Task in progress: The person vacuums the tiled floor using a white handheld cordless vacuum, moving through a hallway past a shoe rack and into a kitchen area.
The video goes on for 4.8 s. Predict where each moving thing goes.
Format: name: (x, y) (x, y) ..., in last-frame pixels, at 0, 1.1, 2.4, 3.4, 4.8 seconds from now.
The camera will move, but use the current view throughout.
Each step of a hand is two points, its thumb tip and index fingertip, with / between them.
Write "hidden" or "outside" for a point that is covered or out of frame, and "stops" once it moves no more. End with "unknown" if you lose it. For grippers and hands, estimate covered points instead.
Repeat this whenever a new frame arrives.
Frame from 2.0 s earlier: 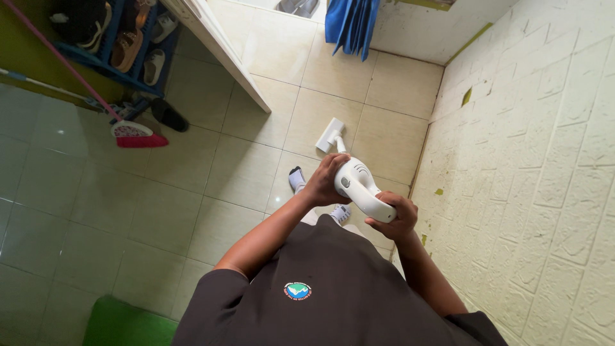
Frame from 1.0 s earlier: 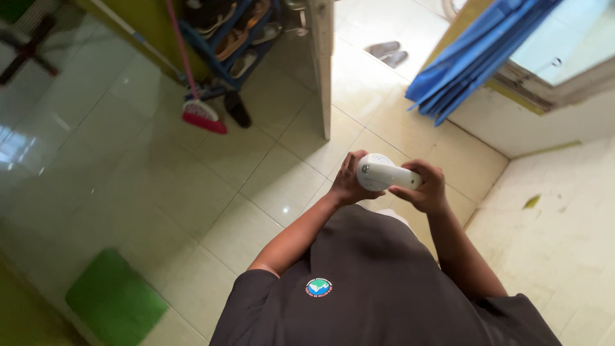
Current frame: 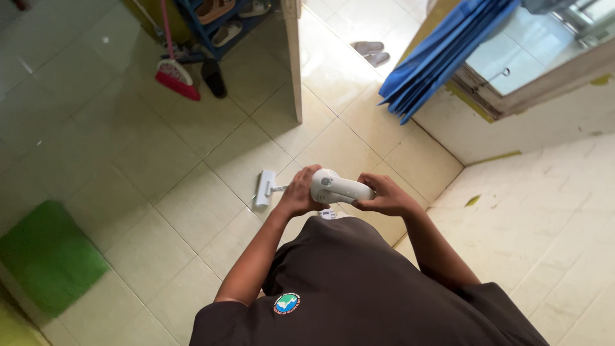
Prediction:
white cordless stick vacuum: (326, 186) (249, 231) (150, 175) (71, 193) outside
left hand: (326, 209)/(319, 168) (204, 284)/(207, 282) (142, 265)/(148, 262) (58, 292)/(70, 286) outside
right hand: (354, 205)/(360, 193) (274, 260)/(272, 235) (185, 183)/(177, 169) (102, 198)/(110, 189) outside/(9, 155)

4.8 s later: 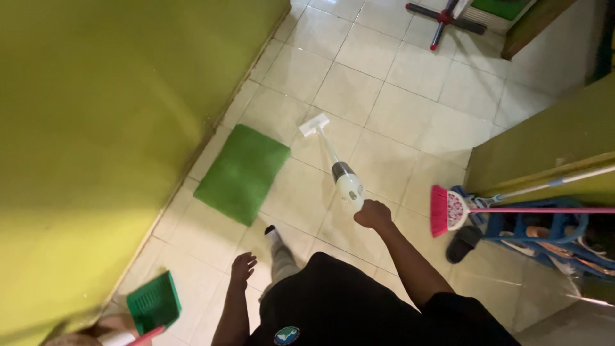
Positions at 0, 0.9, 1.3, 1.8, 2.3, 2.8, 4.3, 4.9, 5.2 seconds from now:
white cordless stick vacuum: (348, 185) (312, 150) (298, 94) (301, 72) (329, 106) (333, 168) (329, 237) (315, 177) (312, 148)
left hand: (251, 247)/(254, 244) (236, 161)/(241, 163) (225, 138)/(228, 139) (241, 109)/(244, 112) (245, 90)/(248, 98) (261, 121)/(266, 128) (276, 188)/(279, 192) (254, 149)/(262, 155) (238, 116)/(247, 126)
right hand: (362, 216)/(366, 212) (318, 189)/(324, 183) (307, 123)/(312, 119) (309, 93)/(310, 98) (341, 126)/(338, 130) (331, 199)/(331, 204) (319, 277)/(328, 273) (305, 211)/(315, 208) (297, 176)/(314, 169)

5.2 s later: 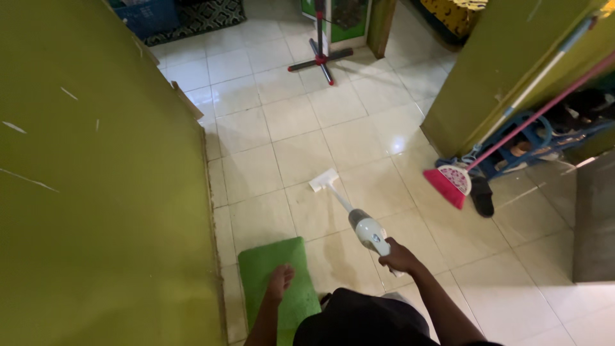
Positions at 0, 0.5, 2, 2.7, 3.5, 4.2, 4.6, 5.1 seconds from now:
white cordless stick vacuum: (367, 230) (363, 205) (255, 113) (259, 79) (269, 59) (271, 55) (261, 43) (231, 28)
left hand: (286, 256)/(295, 257) (280, 235)/(287, 238) (207, 150)/(214, 151) (218, 105)/(224, 108) (229, 70)/(234, 74) (198, 101)/(206, 106) (197, 91)/(204, 96) (204, 54)/(210, 58)
right hand: (382, 263)/(383, 245) (388, 233)/(382, 214) (261, 119)/(259, 122) (264, 89)/(270, 91) (282, 67)/(285, 61) (289, 58)/(287, 52) (281, 43)/(277, 41) (246, 30)/(246, 27)

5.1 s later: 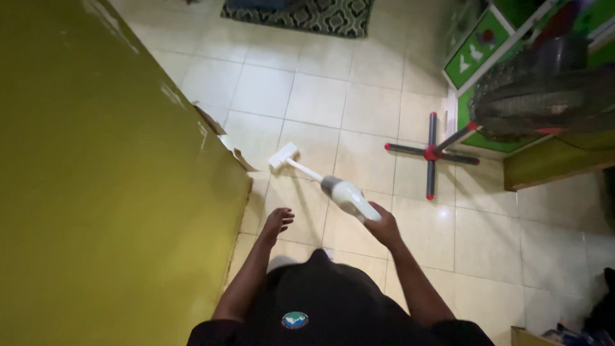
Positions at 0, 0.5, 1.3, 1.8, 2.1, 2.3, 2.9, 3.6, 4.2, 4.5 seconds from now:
white cordless stick vacuum: (344, 194) (385, 160) (335, 61) (326, 1) outside outside outside outside outside outside
left hand: (286, 206)/(292, 208) (296, 159)/(302, 164) (286, 80)/(289, 84) (278, 49)/(281, 52) (265, 42)/(269, 47) (261, 33)/(265, 37) outside/(203, 4) outside outside outside
right hand: (365, 220)/(367, 203) (412, 184)/(420, 171) (347, 82)/(353, 70) (344, 14)/(344, 5) outside outside outside outside outside outside

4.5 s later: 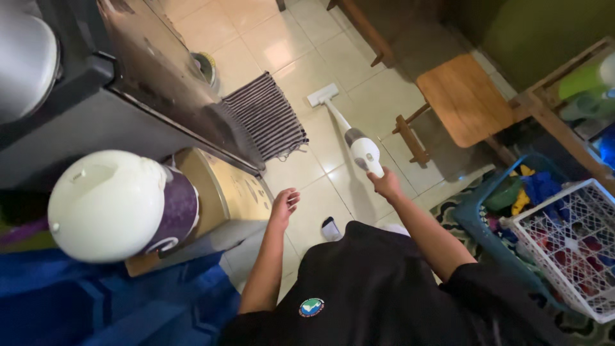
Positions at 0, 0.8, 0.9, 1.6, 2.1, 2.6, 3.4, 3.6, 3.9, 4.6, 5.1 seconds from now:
white cordless stick vacuum: (363, 152) (335, 75) (332, 60) outside outside outside outside outside outside outside outside
left hand: (289, 189)/(295, 187) (283, 117)/(289, 118) (283, 100)/(289, 101) (256, 40)/(263, 43) outside outside outside outside outside outside outside
right hand: (367, 172)/(376, 171) (340, 92)/(351, 89) (338, 78)/(349, 75) outside outside outside outside outside outside outside outside

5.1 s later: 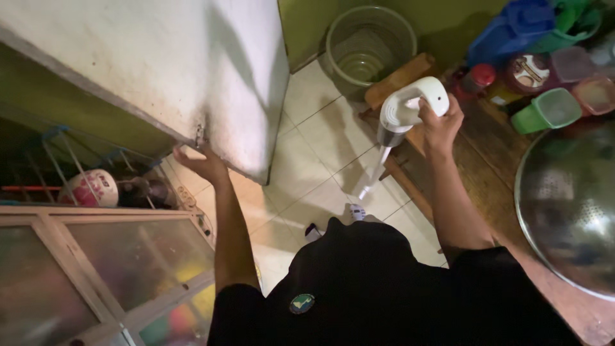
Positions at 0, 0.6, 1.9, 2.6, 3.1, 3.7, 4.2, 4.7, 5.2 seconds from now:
white cordless stick vacuum: (399, 113) (411, 120) (435, 29) (452, 6) (442, 36) (433, 40) (444, 48) (431, 63) (427, 80)
green perforated plastic basket: (371, 48) (371, 48) (371, 48) (371, 48) (371, 48) (356, 60) (356, 60) (337, 80) (320, 72)
left hand: (204, 144)/(178, 144) (302, 163)/(298, 156) (349, 66)/(348, 69) (369, 65)/(371, 65) (356, 87)/(355, 76) (343, 92)/(343, 81) (340, 87)/(340, 78) (329, 64)/(328, 59) (317, 79)/(320, 73)
right hand: (422, 103)/(428, 98) (437, 126)/(444, 126) (457, 37)/(466, 32) (455, 11)/(475, 8) (461, 36)/(469, 36) (447, 41)/(458, 37) (461, 53)/(471, 49) (443, 69)/(453, 69) (440, 90)/(449, 87)

